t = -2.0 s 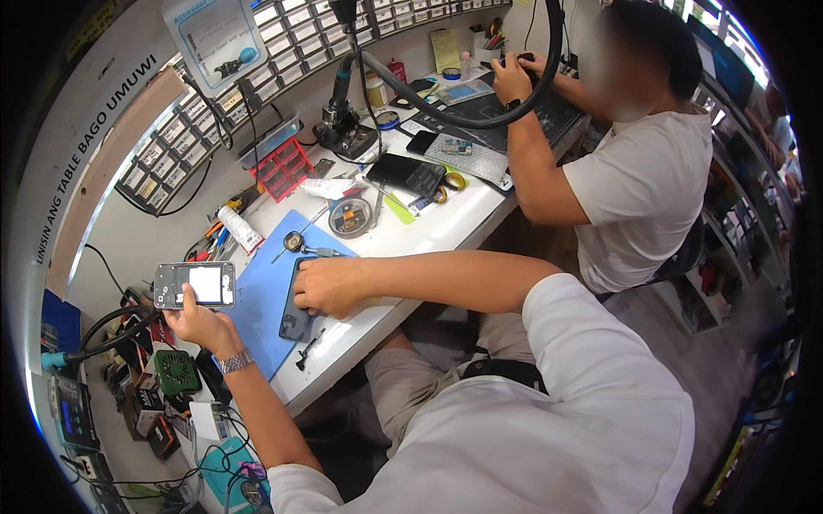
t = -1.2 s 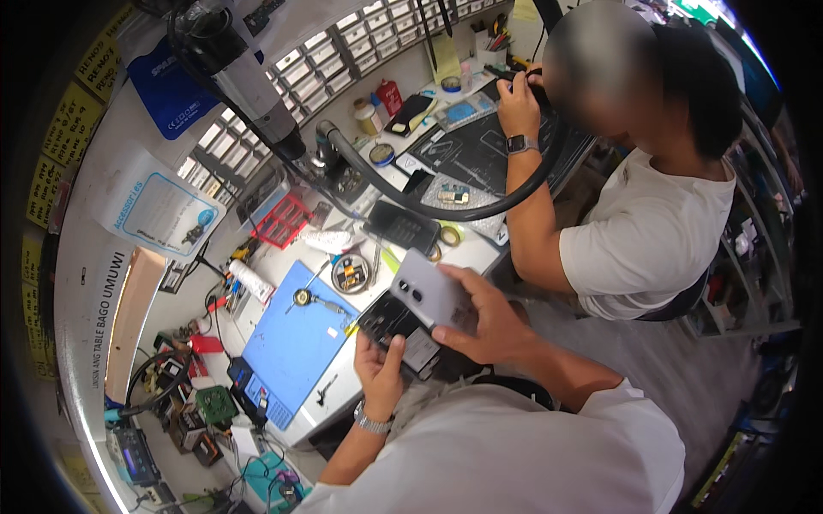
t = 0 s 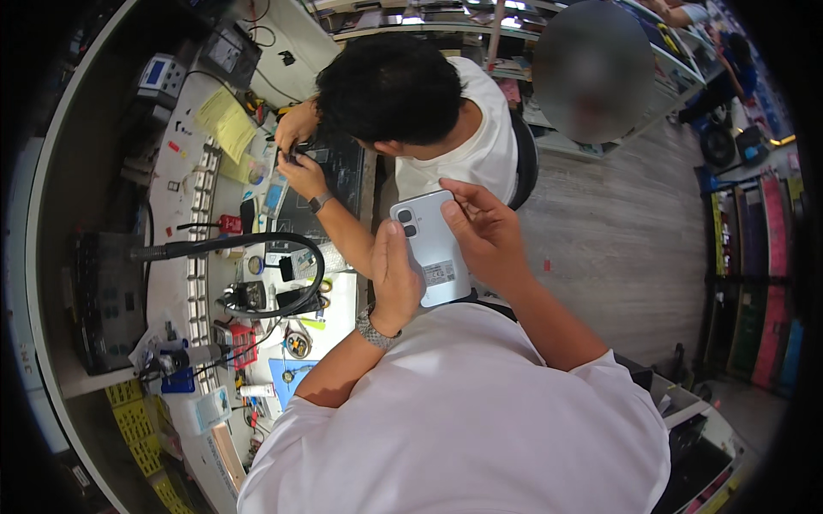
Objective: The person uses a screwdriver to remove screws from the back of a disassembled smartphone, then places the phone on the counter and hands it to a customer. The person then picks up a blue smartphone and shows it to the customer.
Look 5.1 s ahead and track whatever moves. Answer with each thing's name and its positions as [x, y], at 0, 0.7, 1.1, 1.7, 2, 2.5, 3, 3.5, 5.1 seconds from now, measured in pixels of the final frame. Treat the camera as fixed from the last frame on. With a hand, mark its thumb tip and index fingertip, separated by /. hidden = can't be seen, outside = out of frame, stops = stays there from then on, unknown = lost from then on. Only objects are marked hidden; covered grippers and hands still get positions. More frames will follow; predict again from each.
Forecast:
disassembled black smartphone body: hidden hidden hidden [661, 128] [668, 92] [665, 51] [628, 31] [614, 14] outside
silver phone back cover: [431, 248] [566, 175] [647, 149] hidden hidden hidden hidden hidden hidden
left hand: [393, 226]/[417, 230] [585, 174]/[563, 147] [656, 136]/[643, 121] [670, 120]/[667, 121] [681, 87]/[674, 83] [657, 44]/[654, 43] [623, 33]/[620, 30] [607, 29]/[602, 25] unknown
right hand: [445, 209]/[443, 183] [584, 176]/[589, 164] [650, 192]/[652, 187] [680, 167]/[686, 159] [677, 123]/[675, 122] [682, 73]/[682, 69] [646, 41]/[644, 38] [622, 4]/[620, 1] outside

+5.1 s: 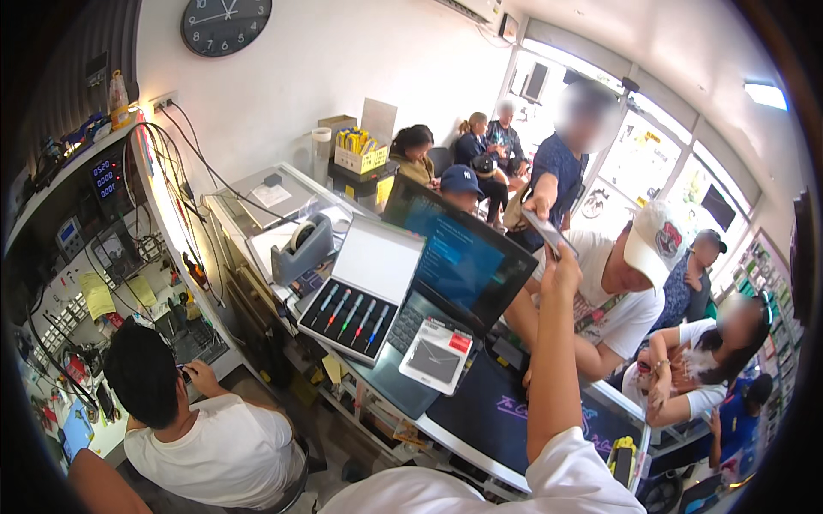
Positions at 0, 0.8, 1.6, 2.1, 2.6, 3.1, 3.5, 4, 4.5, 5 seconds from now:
blue smartphone: hidden [554, 410] [534, 420] [521, 404] [506, 395] [499, 397] [500, 398] [496, 402] [487, 413] [484, 415]
blue phone back cover: hidden hidden [535, 420] [522, 404] [507, 395] [500, 397] [501, 398] [497, 402] [488, 413] [485, 415]
right hand: [562, 237]/[563, 236] [549, 416]/[571, 405] [560, 424]/[549, 432] [562, 394]/[555, 385] [545, 368]/[535, 362] [537, 371]/[528, 366] [538, 372]/[529, 365] [534, 374]/[524, 368] [525, 379]/[514, 374] [524, 382]/[513, 375]

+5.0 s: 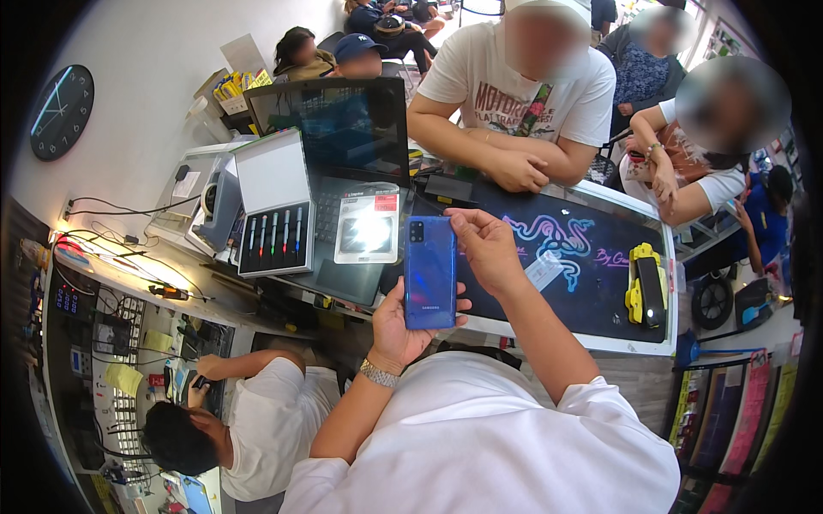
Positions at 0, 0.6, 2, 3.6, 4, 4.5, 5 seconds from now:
blue smartphone: [430, 272] [421, 269] [376, 273] [364, 389] [290, 505] outside [267, 513]
blue phone back cover: [430, 272] hidden [376, 273] [364, 389] [290, 501] [262, 502] [261, 497]
left hand: [399, 276]/[445, 270] [422, 284]/[425, 263] [360, 291]/[387, 253] [388, 420]/[346, 380] outside/[270, 500] outside/[260, 508] outside/[258, 504]
right hand: [455, 217]/[445, 213] [439, 241]/[430, 225] [410, 323]/[424, 280] [406, 432]/[375, 376] [306, 498]/[297, 490] [270, 506]/[272, 504] [271, 501]/[270, 502]

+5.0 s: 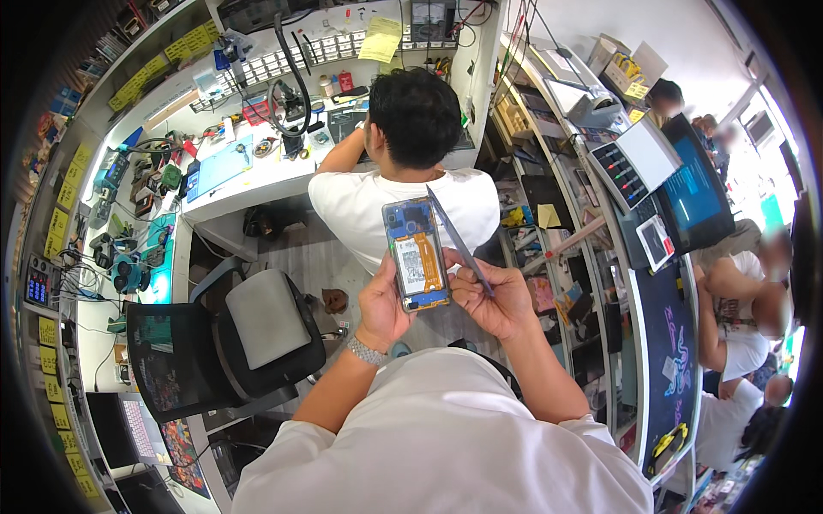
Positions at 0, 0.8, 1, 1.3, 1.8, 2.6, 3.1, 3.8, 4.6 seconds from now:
blue smartphone: [417, 254] [421, 263] [422, 264] [421, 266] [419, 278] [425, 289] [427, 290] [429, 288] [436, 274]
blue phone back cover: [459, 242] [464, 251] [467, 254] [457, 281] [455, 306] [453, 326] [454, 327] [453, 327] [472, 277]
left hand: [387, 256]/[420, 239] [390, 262]/[419, 244] [393, 261]/[425, 246] [383, 234]/[431, 243] [378, 221]/[435, 255] [387, 224]/[442, 269] [390, 224]/[443, 271] [392, 222]/[445, 269] [409, 265]/[438, 254]
right hand: [477, 257]/[444, 254] [481, 268]/[452, 265] [482, 274]/[452, 268] [467, 302]/[449, 287] [447, 332]/[437, 314] [444, 347]/[438, 332] [445, 349]/[438, 333] [445, 348]/[439, 332] [483, 293]/[464, 289]

